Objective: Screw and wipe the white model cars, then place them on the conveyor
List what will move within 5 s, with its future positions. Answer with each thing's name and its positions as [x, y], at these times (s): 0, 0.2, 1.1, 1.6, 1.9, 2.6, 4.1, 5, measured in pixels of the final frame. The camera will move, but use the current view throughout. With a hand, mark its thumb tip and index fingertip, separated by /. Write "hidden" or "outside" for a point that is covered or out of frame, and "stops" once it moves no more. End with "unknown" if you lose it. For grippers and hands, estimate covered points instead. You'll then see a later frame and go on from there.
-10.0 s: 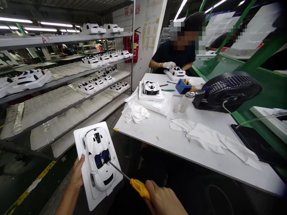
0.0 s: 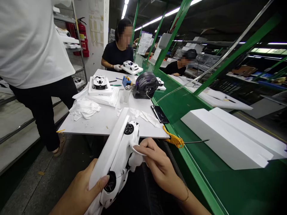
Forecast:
white model car on foam base: [117, 158] [116, 159] [110, 158] [109, 158] [107, 156] [110, 157] [95, 155] [112, 147]
white wiping cloth: [136, 156] [136, 178] [119, 165] [128, 187] [127, 185] [130, 178] [125, 119] [103, 174]
left hand: [108, 171]/[109, 165] [104, 162]/[107, 152] [97, 162]/[99, 153] [96, 164]/[97, 159] [94, 165]/[96, 160] [97, 166]/[100, 164] [83, 164]/[85, 155] [102, 148]/[113, 146]
right hand: [146, 153]/[135, 146] [143, 173]/[131, 168] [131, 170]/[121, 160] [138, 181]/[129, 172] [127, 198]/[116, 191] [124, 205]/[114, 184] [129, 116]/[126, 112] [115, 175]/[113, 177]

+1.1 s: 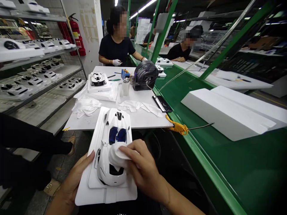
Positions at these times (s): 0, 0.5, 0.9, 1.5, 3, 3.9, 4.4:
white model car on foam base: [112, 149] [112, 150] [111, 149] [113, 149] [100, 148] [112, 139] [114, 141]
white wiping cloth: [118, 154] [129, 173] [128, 172] [130, 165] [122, 111] [101, 161] [134, 143]
left hand: [99, 153]/[102, 146] [100, 155]/[101, 151] [98, 157]/[101, 153] [100, 157]/[105, 156] [89, 157]/[90, 149] [102, 140]/[113, 138] [101, 148]/[110, 146]
right hand: [130, 158]/[119, 149] [139, 168]/[129, 160] [130, 183]/[118, 177] [126, 188]/[115, 171] [126, 108]/[122, 104] [112, 162]/[111, 164] [141, 147]/[137, 153]

